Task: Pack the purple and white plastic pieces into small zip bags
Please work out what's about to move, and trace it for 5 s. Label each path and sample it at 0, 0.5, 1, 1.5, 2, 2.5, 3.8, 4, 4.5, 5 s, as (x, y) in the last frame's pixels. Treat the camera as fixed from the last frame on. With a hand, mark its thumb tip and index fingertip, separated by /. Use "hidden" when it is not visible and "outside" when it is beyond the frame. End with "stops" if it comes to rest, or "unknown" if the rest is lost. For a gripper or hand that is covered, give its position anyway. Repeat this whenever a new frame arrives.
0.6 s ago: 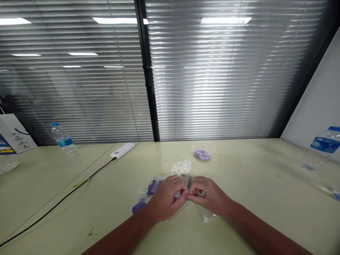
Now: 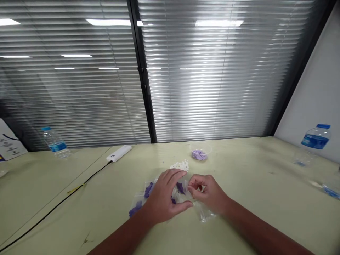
left hand: (190, 200)/(187, 177) (188, 198)/(184, 183) (189, 199)/(185, 185) (188, 197)/(184, 182) (188, 196)/(184, 185) (187, 200)/(184, 187) (191, 201)/(186, 186) stops
right hand: (189, 189)/(192, 192) (203, 172)/(202, 173) (202, 177)/(202, 178) (197, 175)/(199, 178) (189, 180)/(187, 183) (180, 157)/(178, 159) (200, 142)/(200, 144) (186, 145)/(185, 145) (162, 161)/(166, 162) (190, 142)/(191, 144)

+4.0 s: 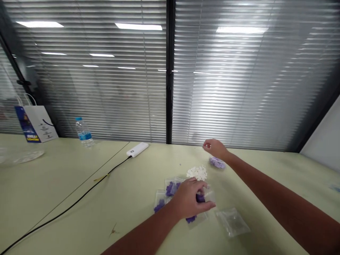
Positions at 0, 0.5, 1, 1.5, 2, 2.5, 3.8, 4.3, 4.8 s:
small zip bag of purple pieces: (202, 196) (200, 195) (201, 195) (197, 190) (196, 188) (205, 184) (196, 184) (199, 187) (209, 205)
left hand: (215, 208)/(208, 191) (213, 205)/(206, 189) (213, 205)/(206, 189) (208, 195)/(204, 183) (204, 192)/(200, 179) (200, 187)/(199, 189) (203, 188)/(200, 182) (205, 189)/(201, 189) (206, 191)/(201, 197)
right hand: (205, 149)/(203, 149) (178, 162)/(181, 163) (209, 146)/(210, 149) (215, 171)/(214, 179) (209, 192)/(206, 192) (216, 179)/(211, 182) (212, 188)/(207, 180) (211, 191)/(214, 195) (214, 194)/(217, 197)

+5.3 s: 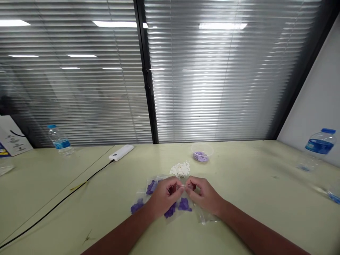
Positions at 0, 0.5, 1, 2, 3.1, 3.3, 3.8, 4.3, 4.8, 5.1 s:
small zip bag of purple pieces: (184, 200) (183, 193) (182, 181) (183, 183) (185, 180) (189, 183) (190, 185) (187, 183) (185, 184) (182, 185)
left hand: (183, 187)/(180, 192) (181, 181)/(181, 186) (183, 185)/(188, 181) (184, 186)/(188, 182) (176, 182)/(175, 187) (180, 184)/(178, 190) (183, 186)/(180, 189) (183, 185)/(182, 189) (181, 182)/(180, 185) (176, 177)/(178, 179)
right hand: (188, 189)/(190, 192) (188, 183)/(190, 187) (188, 183)/(190, 190) (186, 184)/(189, 191) (188, 184)/(188, 179) (188, 182)/(185, 179) (187, 184)/(186, 184) (187, 183)/(185, 184) (190, 180)/(188, 183) (190, 178)/(191, 184)

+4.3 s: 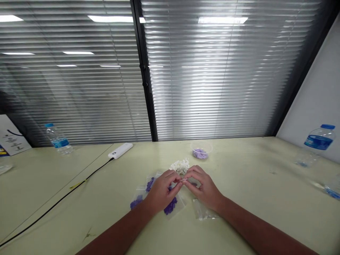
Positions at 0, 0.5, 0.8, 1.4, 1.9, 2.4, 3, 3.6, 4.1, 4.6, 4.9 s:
clear zip bag for white pieces: (204, 210) (204, 210) (204, 210) (204, 210) (203, 209) (181, 187) (187, 185) (196, 171) (195, 162) (192, 166) (193, 165)
small zip bag of purple pieces: (186, 181) (184, 182) (181, 183) hidden hidden (188, 207) stops
fuller zip bag of purple pieces: (171, 205) (171, 205) (171, 205) (171, 205) (171, 205) (171, 205) (171, 205) (171, 222) stops
zip bag with a few purple pieces: hidden hidden hidden (168, 186) (168, 186) hidden hidden (167, 203) stops
left hand: (182, 183)/(181, 186) (180, 179)/(179, 183) (175, 175)/(177, 177) (198, 228)/(202, 205) (195, 207)/(196, 210) (177, 180)/(182, 182) (179, 182)/(180, 180) (180, 188)/(169, 191) (184, 172)/(179, 162) (182, 172)/(182, 167) (179, 168)/(180, 165)
right hand: (186, 181)/(184, 182) (189, 178)/(187, 180) (189, 176)/(190, 181) (192, 180)/(197, 189) (186, 180)/(187, 185) (184, 194)/(185, 185) (186, 191)/(185, 182) (191, 171)/(192, 168) (191, 161)/(191, 158) (189, 169)/(188, 161) (190, 168)/(189, 160)

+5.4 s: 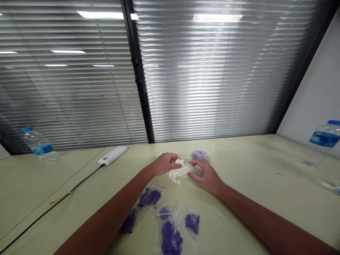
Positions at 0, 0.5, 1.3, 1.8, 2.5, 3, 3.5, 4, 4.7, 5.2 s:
pile of white plastic pieces: (180, 171) (180, 169) (181, 172) (179, 178) (182, 171) (183, 175) (180, 176) (180, 175) (182, 171) (181, 174)
left hand: (183, 166)/(180, 165) (188, 155)/(184, 157) (192, 164)/(189, 161) (191, 164)/(188, 159) (187, 187)/(183, 165) (185, 174)/(185, 171) (185, 166)/(181, 165) (190, 160)/(187, 159) (183, 182)/(184, 164) (176, 177)/(170, 176)
right hand: (190, 173)/(189, 165) (189, 171)/(188, 164) (189, 172)/(188, 164) (189, 171)/(188, 164) (194, 166)/(193, 160) (192, 166)/(192, 161) (191, 167)/(191, 161) (189, 171)/(188, 165) (194, 163)/(194, 162) (191, 168)/(189, 165)

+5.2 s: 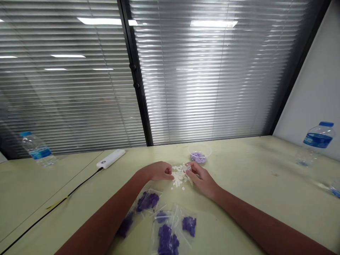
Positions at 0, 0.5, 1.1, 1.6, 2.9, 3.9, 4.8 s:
clear zip bag for white pieces: (190, 169) (188, 170) (189, 170) (191, 170) (191, 176) (199, 164) (200, 161)
pile of white plastic pieces: (178, 176) (179, 177) (182, 178) (180, 178) (177, 180) (189, 185) (183, 175)
left hand: (174, 179)/(168, 178) (176, 180)/(178, 172) (179, 180)/(179, 177) (177, 175)/(177, 176) (190, 170)/(188, 169) (199, 203)/(198, 186) (186, 177)/(186, 177)
right hand: (188, 170)/(187, 168) (188, 172)/(185, 172) (189, 169)/(187, 169) (188, 171)/(187, 168) (185, 179)/(184, 171) (198, 161)/(198, 165) (199, 160)/(199, 164)

